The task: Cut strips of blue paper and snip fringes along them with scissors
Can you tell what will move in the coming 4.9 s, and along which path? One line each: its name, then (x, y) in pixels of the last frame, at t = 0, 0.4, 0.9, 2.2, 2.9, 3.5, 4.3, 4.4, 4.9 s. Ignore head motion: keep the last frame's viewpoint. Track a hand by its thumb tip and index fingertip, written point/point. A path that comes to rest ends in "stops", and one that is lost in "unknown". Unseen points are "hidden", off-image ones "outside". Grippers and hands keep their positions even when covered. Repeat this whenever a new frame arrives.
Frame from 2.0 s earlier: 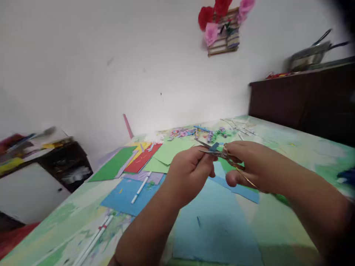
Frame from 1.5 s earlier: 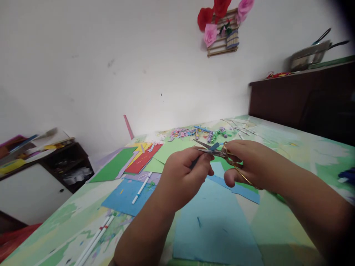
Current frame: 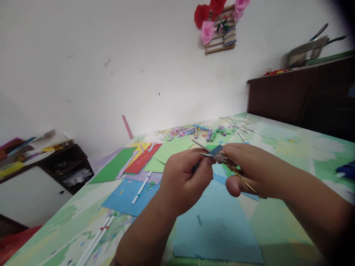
blue paper strip: (214, 151) (213, 149) (212, 149) (206, 144) (207, 146) (207, 146) (209, 149) stops
left hand: (208, 158)/(214, 176) (205, 156)/(213, 175) (208, 155)/(210, 174) (202, 152)/(208, 164) (204, 153)/(209, 167) (203, 153)/(205, 169) (204, 157)/(210, 173) (204, 158)/(208, 174) (205, 154)/(210, 167)
right hand: (223, 190)/(226, 169) (222, 189)/(221, 165) (210, 179)/(223, 166) (210, 174)/(221, 165) (210, 173)/(220, 170) (209, 175)/(218, 169) (220, 188)/(222, 172) (217, 187)/(222, 173) (207, 179)/(222, 169)

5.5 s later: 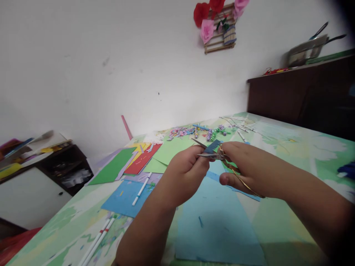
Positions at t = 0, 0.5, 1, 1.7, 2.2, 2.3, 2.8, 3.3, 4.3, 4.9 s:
left hand: (205, 157)/(209, 167) (209, 158)/(212, 173) (208, 155)/(213, 167) (206, 155)/(210, 168) (205, 155)/(204, 175) (204, 155)/(204, 175) (204, 155)/(210, 168) (205, 159)/(211, 171) (205, 158)/(211, 169) (204, 157)/(208, 172)
right hand: (214, 178)/(222, 164) (220, 185)/(225, 170) (209, 175)/(225, 167) (208, 175)/(224, 171) (208, 179)/(221, 168) (206, 178)/(222, 169) (208, 172)/(221, 167) (209, 183)/(221, 168) (211, 174)/(224, 172) (210, 179)/(222, 175)

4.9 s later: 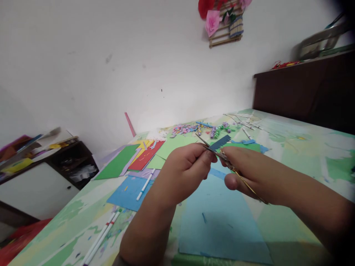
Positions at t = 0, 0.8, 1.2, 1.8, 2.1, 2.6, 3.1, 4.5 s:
left hand: (210, 153)/(214, 168) (206, 153)/(210, 170) (207, 154)/(210, 169) (208, 155)/(210, 171) (208, 154)/(210, 170) (208, 154)/(214, 167) (207, 156)/(209, 175) (209, 156)/(218, 170)
right hand: (215, 176)/(227, 172) (211, 175)/(224, 171) (207, 176)/(225, 175) (211, 177)/(222, 174) (209, 175)/(224, 174) (209, 174)/(223, 171) (212, 175)/(223, 170) (224, 183)/(224, 170)

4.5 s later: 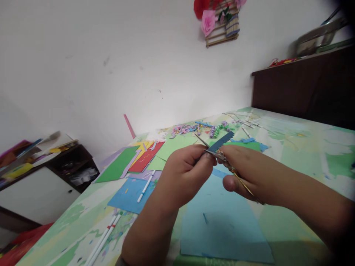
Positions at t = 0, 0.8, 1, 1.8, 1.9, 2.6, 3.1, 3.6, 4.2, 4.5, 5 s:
gold-handled scissors: (226, 161) (225, 167) (226, 166) (225, 165) (226, 166) (221, 160) (221, 160) (218, 162) (220, 160) (221, 160) (219, 157)
blue paper strip: (220, 143) (219, 143) (219, 143) (221, 147) (220, 147) (218, 142) (216, 141) (215, 142) (214, 139) (216, 139) (211, 137)
left hand: (207, 157)/(217, 170) (208, 158)/(211, 176) (209, 159)/(209, 181) (208, 160)/(212, 176) (209, 162)/(213, 179) (209, 156)/(212, 167) (205, 155)/(210, 167) (204, 155)/(207, 171) (204, 151)/(208, 167) (205, 150)/(209, 166) (202, 150)/(208, 159)
right hand: (223, 184)/(223, 170) (221, 186)/(213, 178) (215, 185)/(217, 174) (220, 192)/(218, 173) (220, 193)/(219, 173) (209, 178)/(223, 174) (211, 175)/(221, 169) (208, 177)/(220, 172) (209, 174)/(220, 170) (208, 175)/(220, 169) (208, 171)/(221, 168)

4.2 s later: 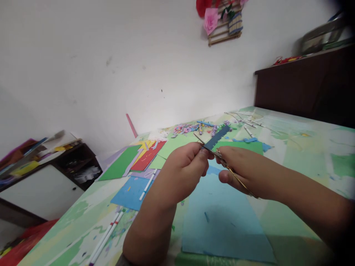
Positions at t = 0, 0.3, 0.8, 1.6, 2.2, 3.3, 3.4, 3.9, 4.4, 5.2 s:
blue paper strip: (216, 138) (218, 138) (213, 136) (216, 136) (216, 136) (218, 136) (216, 135) (226, 141) (228, 142) (220, 139)
left hand: (206, 150)/(210, 166) (207, 149)/(211, 165) (204, 149)/(210, 158) (205, 150)/(209, 165) (204, 148)/(207, 158) (204, 150)/(207, 161) (204, 149)/(206, 163) (209, 154)/(207, 172) (210, 154)/(208, 172) (206, 154)/(206, 169)
right hand: (211, 173)/(221, 170) (210, 173)/(222, 168) (210, 170)/(223, 167) (213, 174)/(225, 174) (210, 173)/(224, 174) (212, 177)/(220, 166) (212, 179)/(217, 166) (223, 185)/(219, 172) (226, 185)/(218, 174) (213, 178)/(216, 169)

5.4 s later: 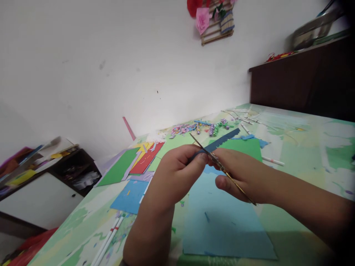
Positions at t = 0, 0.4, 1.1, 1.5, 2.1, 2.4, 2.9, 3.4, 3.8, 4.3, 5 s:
left hand: (205, 156)/(209, 167) (204, 156)/(204, 169) (202, 154)/(202, 172) (204, 156)/(209, 171) (205, 157)/(215, 170) (203, 155)/(208, 167) (203, 155)/(207, 168) (200, 154)/(203, 166) (202, 154)/(209, 165) (201, 155)/(204, 166) (202, 155)/(200, 178)
right hand: (214, 183)/(213, 173) (204, 174)/(215, 169) (215, 183)/(212, 173) (217, 185)/(212, 175) (219, 185)/(212, 177) (214, 180)/(211, 174) (216, 182)/(211, 175) (207, 177)/(214, 172) (213, 182)/(211, 174) (208, 180)/(215, 175) (209, 181)/(210, 171)

